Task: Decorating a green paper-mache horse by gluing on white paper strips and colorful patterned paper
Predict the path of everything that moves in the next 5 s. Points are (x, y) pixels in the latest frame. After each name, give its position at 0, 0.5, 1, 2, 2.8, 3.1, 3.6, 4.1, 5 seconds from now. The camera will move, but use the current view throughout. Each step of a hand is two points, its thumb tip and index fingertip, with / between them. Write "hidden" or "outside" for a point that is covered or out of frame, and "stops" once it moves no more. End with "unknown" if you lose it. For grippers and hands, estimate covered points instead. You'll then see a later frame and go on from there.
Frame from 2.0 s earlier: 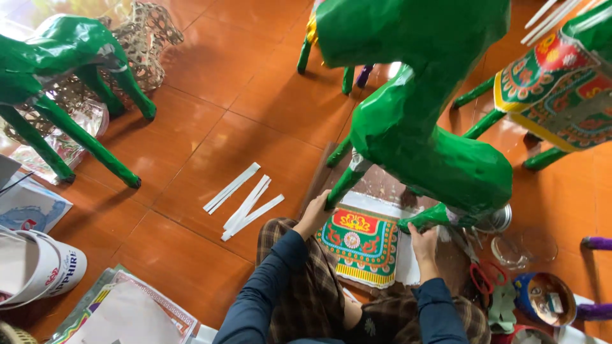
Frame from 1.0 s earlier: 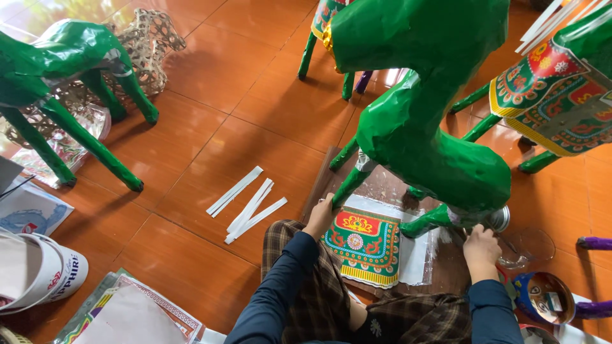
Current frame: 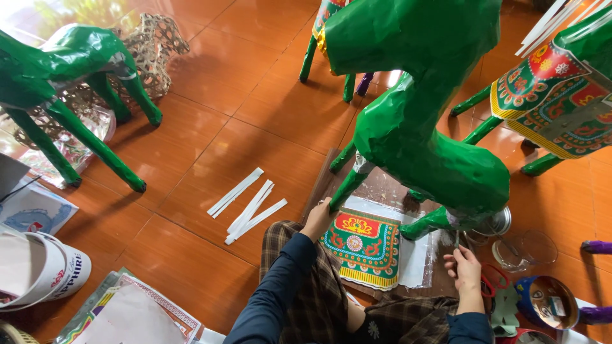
thin wooden glue brush: (458, 238) (478, 239) (476, 239) (476, 239) (475, 238) (475, 237) (475, 240) (471, 230) (470, 237)
right hand: (457, 248)/(457, 242) (469, 252)/(476, 252) (472, 253)/(473, 252) (471, 253)/(472, 252) (471, 252)/(472, 251) (470, 252)/(470, 250) (469, 253)/(473, 252) (466, 245)/(466, 244) (465, 250)/(468, 249)

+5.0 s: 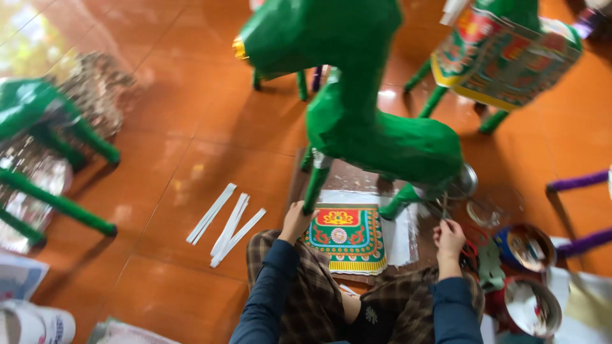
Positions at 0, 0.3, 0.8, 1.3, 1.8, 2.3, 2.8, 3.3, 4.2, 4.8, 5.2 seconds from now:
thin wooden glue brush: (445, 205) (444, 205) (442, 206) (443, 205) (482, 179) (361, 84) (360, 95) (359, 165) (450, 200) (341, 181) (397, 182)
right hand: (443, 219)/(446, 216) (443, 218)/(445, 217) (441, 220)/(440, 218) (442, 220)/(441, 218) (465, 212)/(467, 210) (385, 149)/(382, 129) (385, 156)/(382, 140) (364, 203)/(360, 194) (431, 230)/(435, 223) (343, 207)/(345, 202) (389, 218)/(382, 226)

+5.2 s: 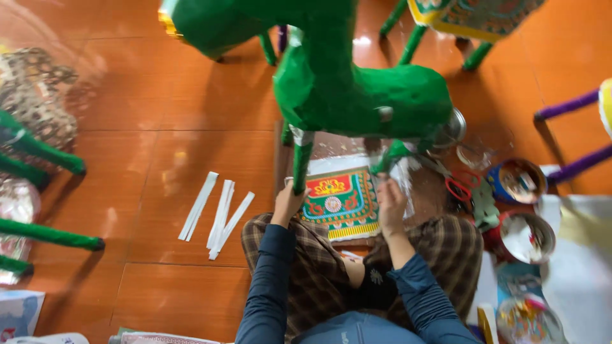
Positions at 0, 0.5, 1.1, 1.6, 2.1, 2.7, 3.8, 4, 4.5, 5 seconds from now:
thin wooden glue brush: (385, 143) (434, 160) (328, 156) (453, 167) (433, 134) (440, 161) (325, 186) (323, 169) (346, 173) (376, 193)
left hand: (313, 190)/(299, 184) (313, 188)/(298, 182) (314, 189)/(300, 185) (307, 197)/(289, 193) (306, 209)/(295, 215) (301, 221)/(305, 210) (308, 203)/(301, 197) (305, 205)/(300, 199) (309, 200)/(308, 200) (267, 186)/(268, 185)
right hand: (382, 183)/(376, 191) (426, 182)/(424, 168) (339, 187)/(337, 182) (450, 183)/(441, 182) (442, 143)/(439, 141) (454, 177)/(461, 168) (343, 195)/(336, 190) (339, 185)/(332, 177) (352, 190)/(347, 184) (391, 208)/(392, 200)

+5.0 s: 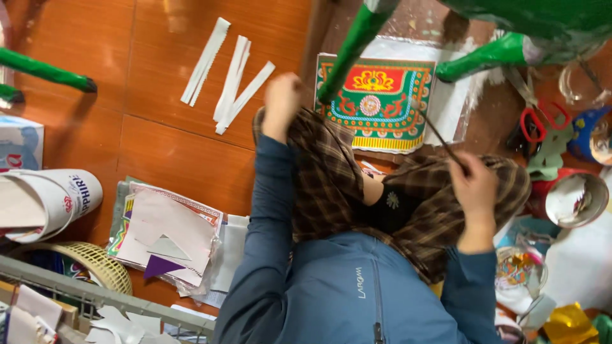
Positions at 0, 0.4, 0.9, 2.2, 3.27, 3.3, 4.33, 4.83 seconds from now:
thin wooden glue brush: (439, 137) (529, 166) (541, 152) (525, 61) stops
bunch of white paper strips: hidden hidden hidden (178, 108) hidden hidden hidden outside
left hand: (297, 91)/(299, 89) (242, 96)/(245, 99) (193, 142)/(194, 144) (139, 100)/(134, 93) unknown
right hand: (453, 163)/(458, 153) (524, 168)/(528, 156) (524, 163)/(529, 147) (507, 95)/(527, 82) (500, 113)/(495, 105) (499, 113)/(494, 105) (498, 118)/(493, 111) (496, 121)/(489, 114)

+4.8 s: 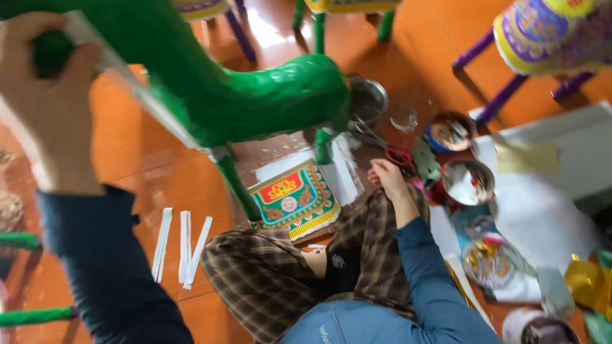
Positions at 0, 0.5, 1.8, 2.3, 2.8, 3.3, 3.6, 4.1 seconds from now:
bunch of white paper strips: (139, 91) (173, 137) stops
left hand: (95, 56)/(62, 27) (262, 205)/(279, 211) (329, 239)/(330, 235) (329, 237)/(330, 234) (333, 237)/(333, 234) (334, 237)/(334, 234) (330, 235)/(332, 232) (326, 233)/(328, 232)
right hand: (375, 164)/(369, 162) (369, 167)/(366, 163) outside (358, 182)/(358, 185) (356, 182)/(355, 182) (357, 182)/(355, 182) (361, 182)/(360, 183) (435, 193)/(433, 194)

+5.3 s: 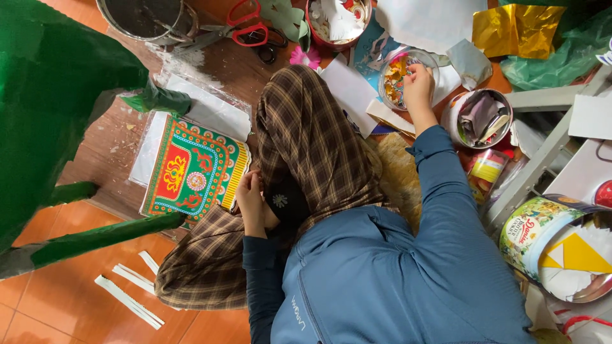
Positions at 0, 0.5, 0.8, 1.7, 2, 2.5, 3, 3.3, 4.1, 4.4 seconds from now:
left hand: (256, 174)/(259, 169) (256, 174)/(260, 170) (255, 175)/(259, 171) (255, 177)/(257, 173) (257, 181)/(260, 176) (268, 181)/(271, 179) stops
right hand: (404, 77)/(408, 69) (408, 78)/(401, 65) (403, 82)/(396, 67) (409, 89)/(409, 90) (404, 91)/(408, 90) (404, 97)/(413, 88) (413, 94)/(419, 84) (416, 96)/(427, 81) (414, 90)/(420, 79) (413, 86)/(413, 82)

